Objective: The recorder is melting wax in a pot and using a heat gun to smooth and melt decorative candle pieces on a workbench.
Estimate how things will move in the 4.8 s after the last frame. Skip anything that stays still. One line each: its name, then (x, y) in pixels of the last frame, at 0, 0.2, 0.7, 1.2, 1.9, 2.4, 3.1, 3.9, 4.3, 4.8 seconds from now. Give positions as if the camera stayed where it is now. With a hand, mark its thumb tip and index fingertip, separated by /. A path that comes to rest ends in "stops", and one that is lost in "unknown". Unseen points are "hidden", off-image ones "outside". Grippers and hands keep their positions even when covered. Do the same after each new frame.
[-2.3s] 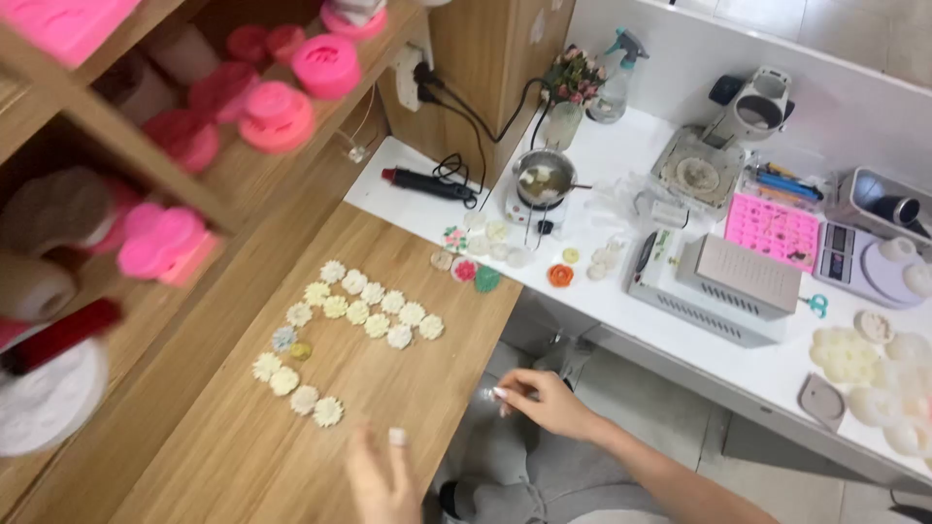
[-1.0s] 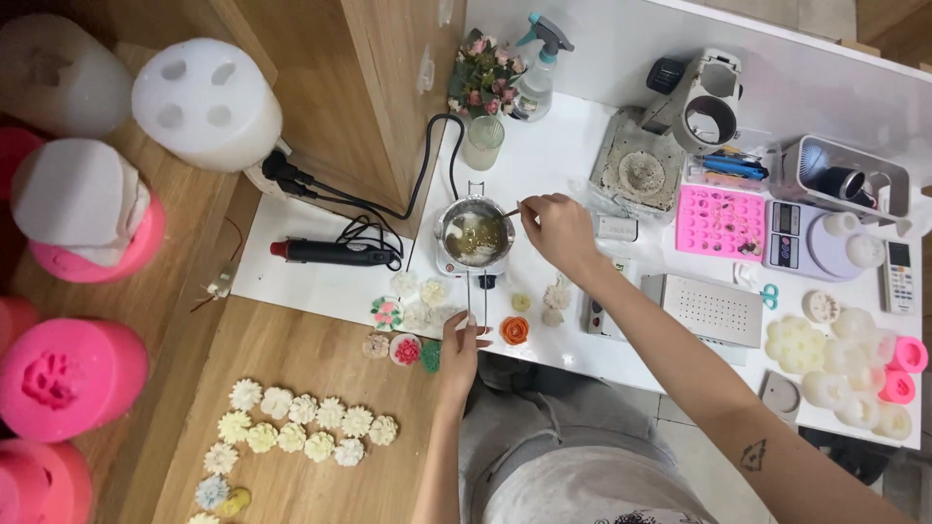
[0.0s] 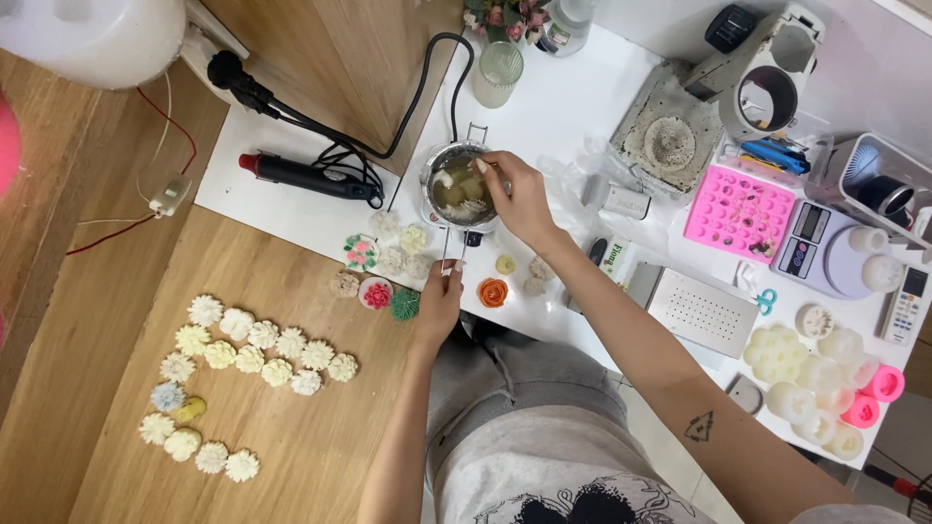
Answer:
small metal stirring spoon: (479, 175) (462, 177) (472, 176) (469, 197) (467, 209) (482, 189) (490, 194) (498, 193) (480, 207) (484, 208)
left hand: (459, 267)/(457, 264) (462, 268)/(455, 264) (465, 269)/(456, 264) (458, 268)/(442, 244) (460, 268)/(447, 246) (463, 270)/(449, 251) (462, 271)/(449, 252) (464, 275)/(452, 254) stops
right hand: (483, 167)/(480, 162) (475, 174)/(472, 166) (482, 170)/(480, 161) (485, 187)/(477, 192) (484, 235)/(474, 222) (497, 198)/(488, 189) (512, 199)/(504, 193) (530, 196)/(524, 195) (495, 221)/(489, 216) (499, 217)/(495, 215)

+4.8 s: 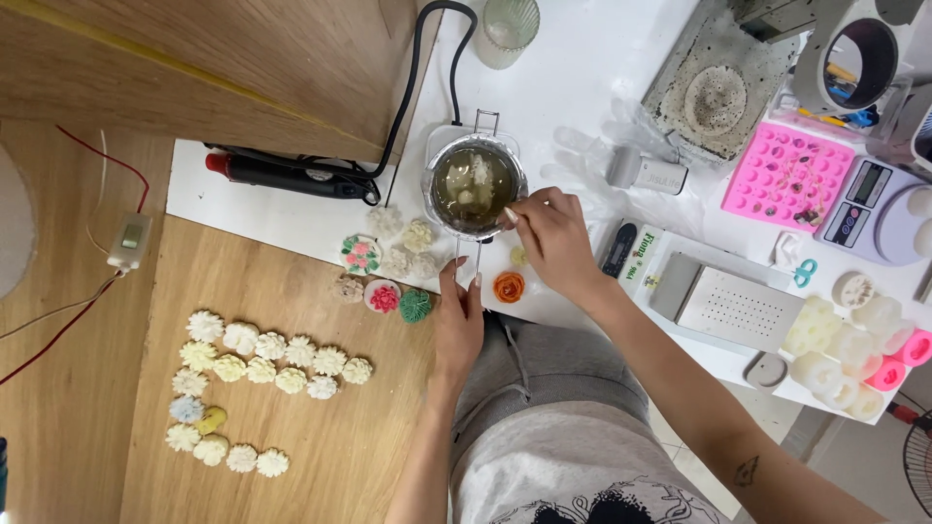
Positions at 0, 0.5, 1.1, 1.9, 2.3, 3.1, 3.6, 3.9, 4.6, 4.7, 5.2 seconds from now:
black heat gun with red nozzle: (287, 176) (287, 176) (287, 176) (287, 176) (294, 147) (190, 401) outside outside (814, 157) (814, 128) (706, 143)
small metal stirring spoon: (498, 214) (516, 205) (515, 210) (505, 211) stops
left hand: (477, 281)/(460, 259) (477, 280)/(462, 255) (476, 279)/(459, 254) (349, 225)/(331, 208) (294, 163)/(287, 125) (258, 351)/(150, 387) (790, 379)/(825, 396) (687, 410)/(763, 217) (258, 300)/(241, 286) (292, 364)/(277, 356) (426, 453)/(422, 439)
right hand: (516, 219)/(510, 215) (540, 197)/(538, 197) (553, 201)/(544, 204) (596, 215)/(587, 191) (625, 269)/(616, 245) (493, 379)/(477, 364) outside outside (825, 93)/(839, 38) (738, 100)/(799, 58) (817, 105)/(796, 92)

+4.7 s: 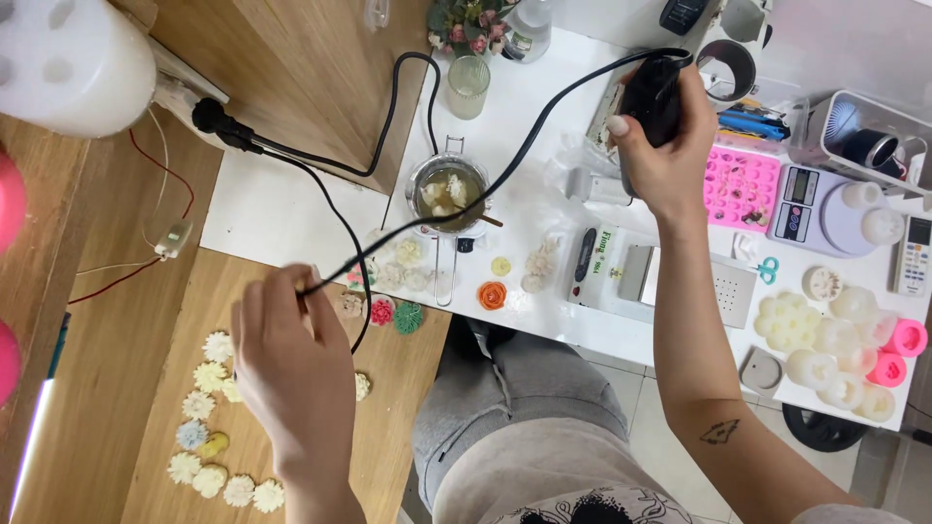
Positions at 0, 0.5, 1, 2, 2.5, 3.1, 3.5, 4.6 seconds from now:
black heat gun with red nozzle: (650, 119) (625, 167) (592, 195) (579, 197) (579, 200) stops
left hand: (317, 288)/(307, 279) (411, 370)/(408, 357) (517, 375)/(502, 360) (518, 368)/(509, 352) (518, 358)/(508, 344) (505, 346)/(500, 326) (505, 343)/(500, 325) (503, 353)/(501, 333)
right hand: (609, 114)/(638, 87) (693, 132)/(684, 130) (659, 163)/(630, 176) (659, 174)/(614, 181) (655, 175)/(611, 185) (655, 177)/(613, 187) (645, 183)/(609, 191) (649, 182)/(610, 191)

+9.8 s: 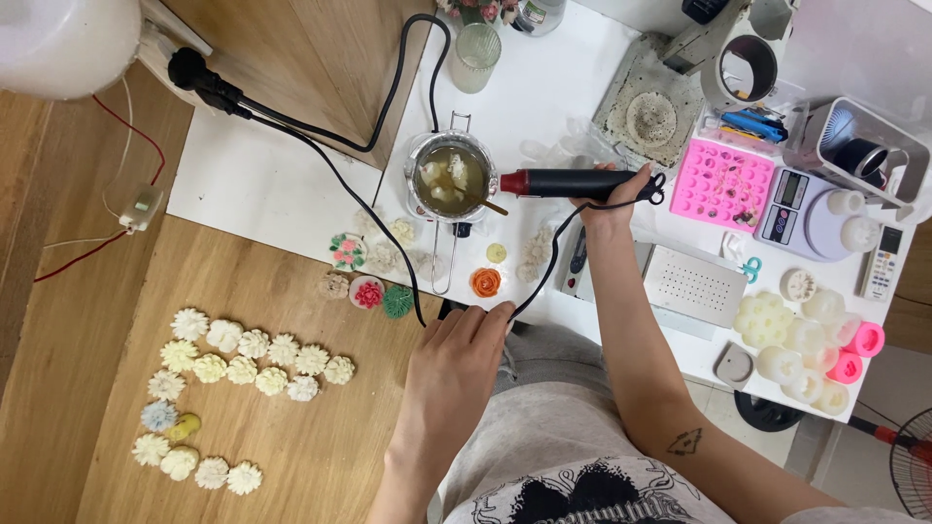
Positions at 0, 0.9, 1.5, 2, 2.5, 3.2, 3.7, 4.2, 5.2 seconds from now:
left hand: (502, 336)/(505, 307) (503, 336)/(508, 309) (505, 337)/(508, 309) (507, 337)/(509, 311) (507, 334)/(508, 309) (507, 334)/(509, 308) (511, 334)/(513, 308) (515, 336)/(519, 308) (520, 332)/(523, 303)

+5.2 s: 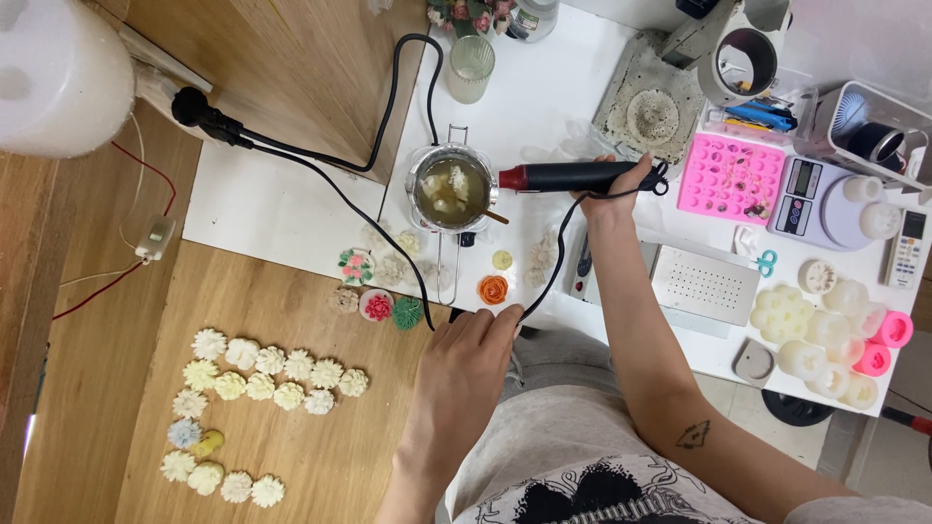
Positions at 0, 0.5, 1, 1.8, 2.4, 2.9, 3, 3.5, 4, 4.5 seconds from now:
black heat gun with red nozzle: (578, 178) (579, 179) (581, 178) (586, 169) (587, 132) (579, 106) (576, 106) (570, 91) (561, 72) (566, 62)
left hand: (512, 339)/(514, 310) (511, 337)/(515, 307) (508, 336)/(509, 308) (503, 340)/(506, 305) (504, 344)/(515, 307) (497, 337)/(511, 298) (495, 337)/(510, 297) (491, 337)/(506, 296) (508, 332)/(503, 277) (530, 332)/(521, 278)
right hand: (653, 153)/(612, 161) (653, 154)/(613, 162) (655, 155)/(615, 164) (665, 137)/(627, 147) (660, 81)/(636, 93) (644, 40)/(626, 56) (640, 35)/(625, 52) (632, 15)/(622, 28) outside/(605, 5) outside

